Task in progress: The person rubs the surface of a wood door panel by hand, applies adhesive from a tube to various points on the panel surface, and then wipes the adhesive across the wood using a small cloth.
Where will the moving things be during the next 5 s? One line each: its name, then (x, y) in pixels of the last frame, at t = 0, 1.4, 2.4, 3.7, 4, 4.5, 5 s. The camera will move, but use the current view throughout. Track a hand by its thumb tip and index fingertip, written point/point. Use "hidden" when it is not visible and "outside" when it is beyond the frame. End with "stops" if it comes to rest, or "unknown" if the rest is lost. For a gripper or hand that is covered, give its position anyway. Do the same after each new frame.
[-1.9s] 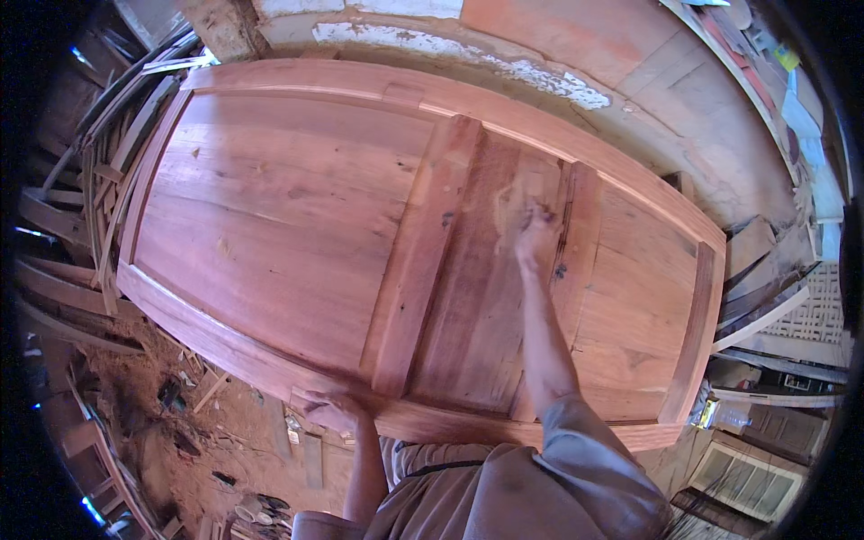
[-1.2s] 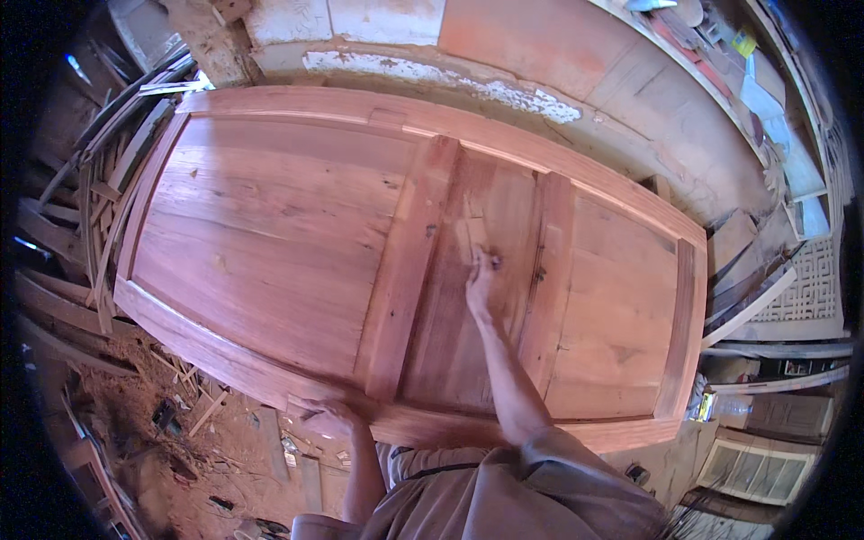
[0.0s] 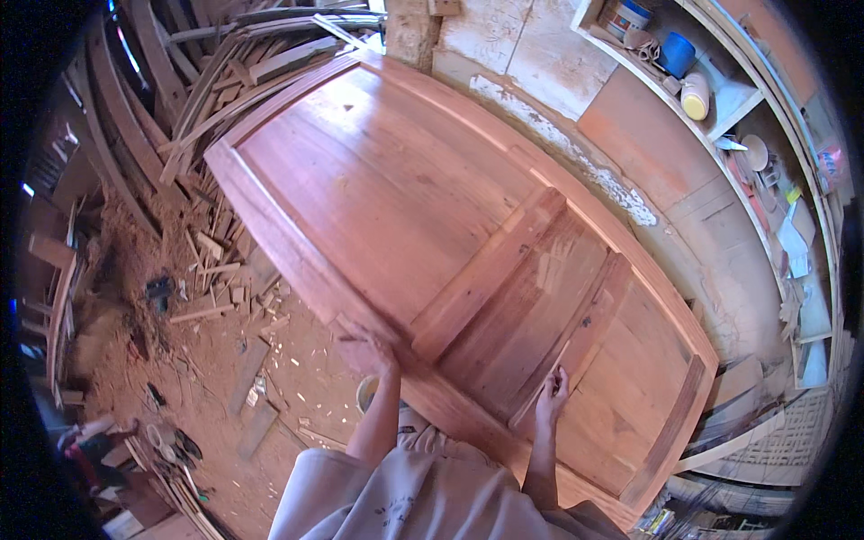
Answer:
flat wooden strip: (555, 370) (467, 421) (355, 213) (348, 198) (334, 199) (383, 177) (349, 192)
right hand: (552, 374)/(561, 365) (473, 405)/(465, 403) (356, 226)/(362, 212) (349, 214)/(348, 198) (340, 216)/(335, 200) (380, 191)/(384, 178) (352, 207)/(350, 190)

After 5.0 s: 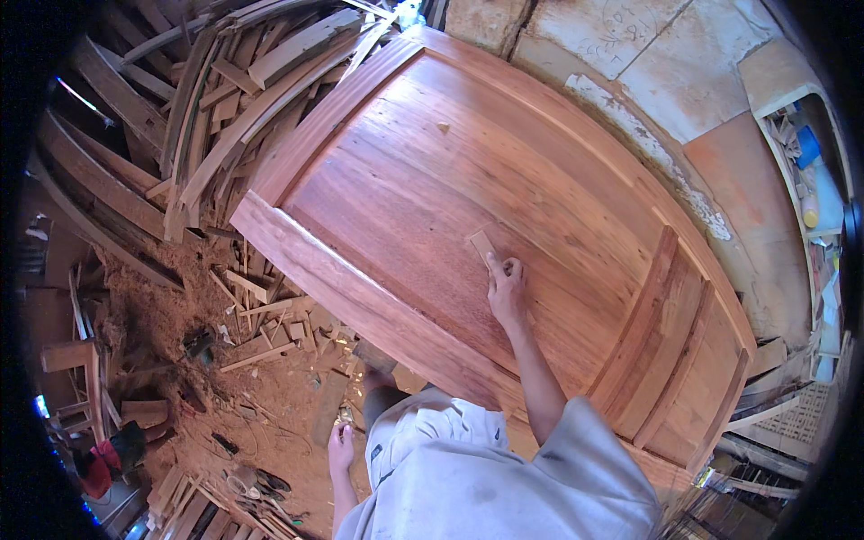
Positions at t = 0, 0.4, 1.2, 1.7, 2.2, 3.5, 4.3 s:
flat wooden strip: (487, 255) (471, 268) (517, 241) (459, 285) (486, 225) (513, 190) (537, 204)
left hand: (347, 428)/(347, 425) (342, 433)/(343, 431) (353, 433)/(353, 432) (339, 425)/(341, 422) (349, 430)/(350, 428) (335, 408)/(335, 407) (346, 415)/(346, 414)
right hand: (494, 275)/(492, 255) (483, 293)/(475, 272) (516, 261)/(518, 244) (480, 303)/(468, 283) (499, 247)/(493, 228) (519, 213)/(516, 189) (537, 223)/(537, 197)

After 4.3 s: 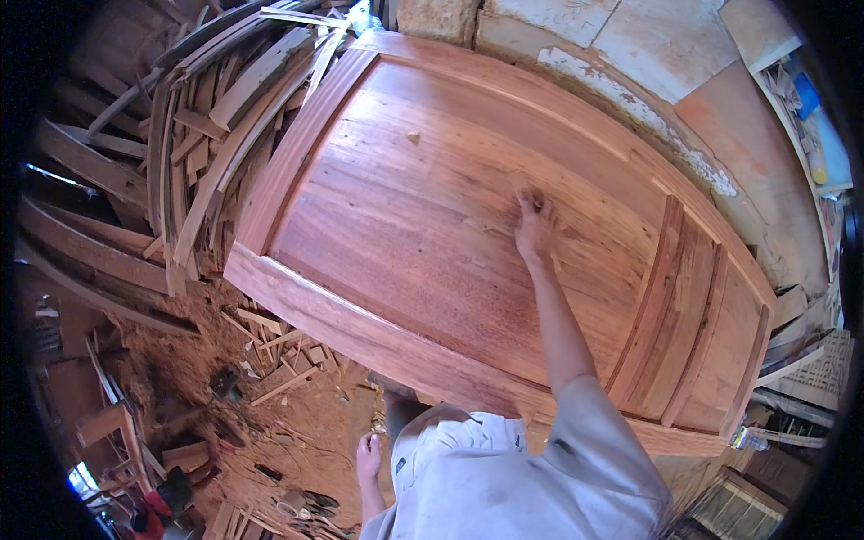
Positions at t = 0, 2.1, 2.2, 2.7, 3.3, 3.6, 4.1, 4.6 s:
flat wooden strip: (525, 197) (519, 194) (521, 189) (533, 177) (517, 215) (519, 183) (518, 221) (509, 191)
right hand: (528, 218)/(524, 190) (524, 215)/(525, 194) (531, 201)/(534, 182) (534, 183)/(525, 164) (532, 229)/(527, 211) (532, 199)/(528, 182) (532, 238)/(524, 221) (531, 205)/(521, 189)

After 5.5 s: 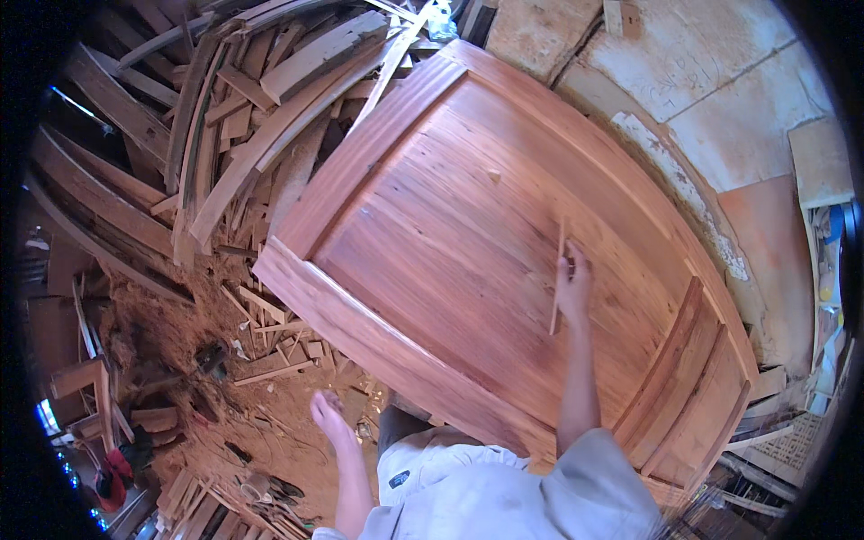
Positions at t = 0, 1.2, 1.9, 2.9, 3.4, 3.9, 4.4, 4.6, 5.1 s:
flat wooden strip: (558, 277) (522, 193) (470, 195) (501, 171) (471, 180) (457, 198) (510, 154) (492, 171) (509, 164)
left hand: (319, 395)/(323, 391) (290, 246)/(269, 246) stops
right hand: (563, 258)/(568, 242) (520, 211)/(529, 194) (478, 226)/(474, 200) (507, 191)/(507, 175) (485, 207)/(480, 185) (478, 221)/(469, 199) (513, 175)/(515, 161) (496, 198)/(499, 181) (510, 185)/(510, 171)

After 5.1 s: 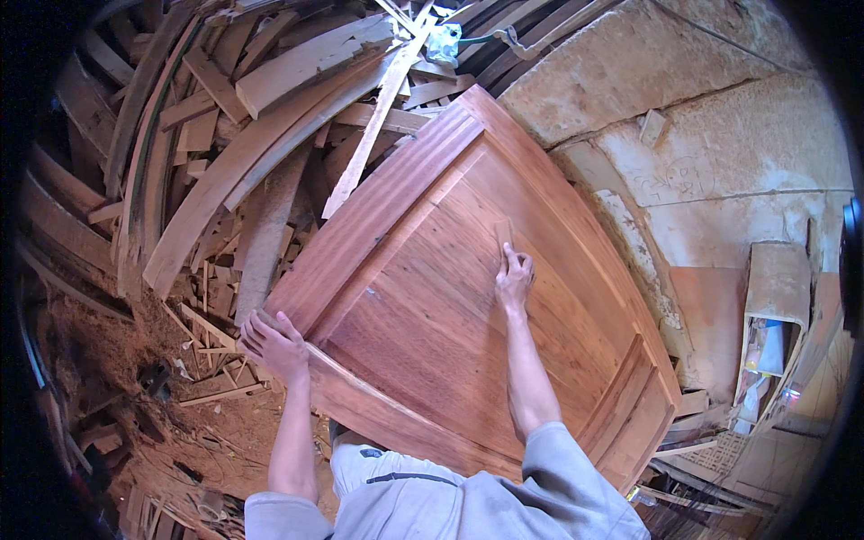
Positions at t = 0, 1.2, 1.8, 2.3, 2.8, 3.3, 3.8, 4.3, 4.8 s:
flat wooden strip: (506, 240) (491, 441) (480, 456) (494, 475) stops
left hand: (278, 315)/(252, 314) (283, 329)/(260, 325) (309, 432)/(295, 431) (339, 438)/(335, 440) (363, 447)/(361, 443) (336, 485)/(329, 480) (389, 512)/(381, 506) (434, 523)/(427, 518) (465, 510)/(459, 504)
right hand: (502, 260)/(505, 246) (486, 454)/(494, 444) (466, 462)/(473, 452) (488, 483)/(494, 482) (376, 532)/(375, 532) (367, 528)/(365, 526) outside outside/(414, 539) (498, 530)/(496, 528)

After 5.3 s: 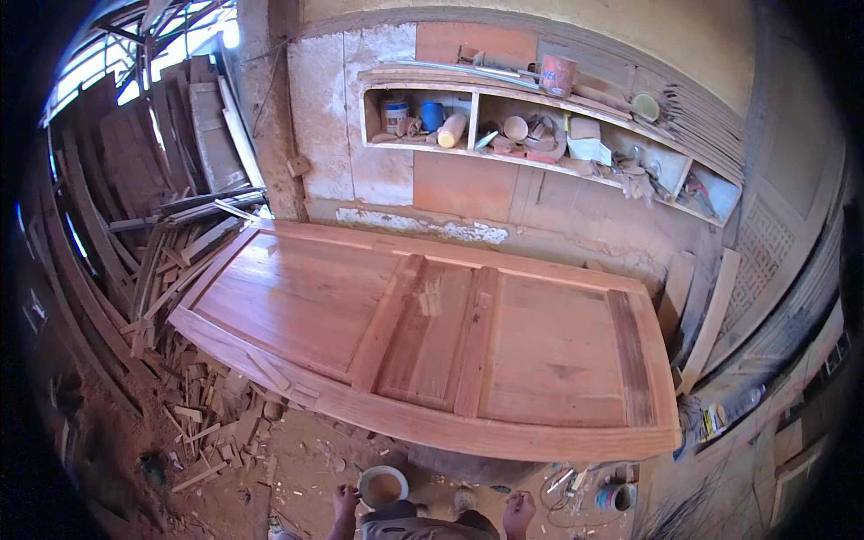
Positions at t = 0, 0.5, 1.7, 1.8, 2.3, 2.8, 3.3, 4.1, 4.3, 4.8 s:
small white and blue glue bottle: (485, 140) (485, 140) (484, 142) (485, 141) (483, 218) (437, 356) (446, 362) (478, 343) (501, 327) (506, 304)
small white glue cap: (493, 134) (493, 134) (494, 135) (494, 133) (476, 201) (419, 326) (425, 334) (390, 362) hidden hidden
left hand: (355, 486)/(355, 485) (413, 445)/(410, 442) (405, 389)/(397, 383) (407, 390)/(399, 384) (413, 413)/(403, 409) (435, 341)/(445, 340) (442, 355)/(447, 356) (373, 378)/(388, 371) (376, 401)/(386, 399) (421, 413)/(421, 410)
right hand: (516, 493)/(518, 496) (539, 382)/(539, 384) (481, 146)/(485, 138) (482, 145)/(486, 138) (486, 223)/(490, 201) (447, 355)/(435, 355) (444, 377)/(436, 368) (482, 355)/(481, 353) (508, 331)/(505, 334) (513, 307)/(510, 312)

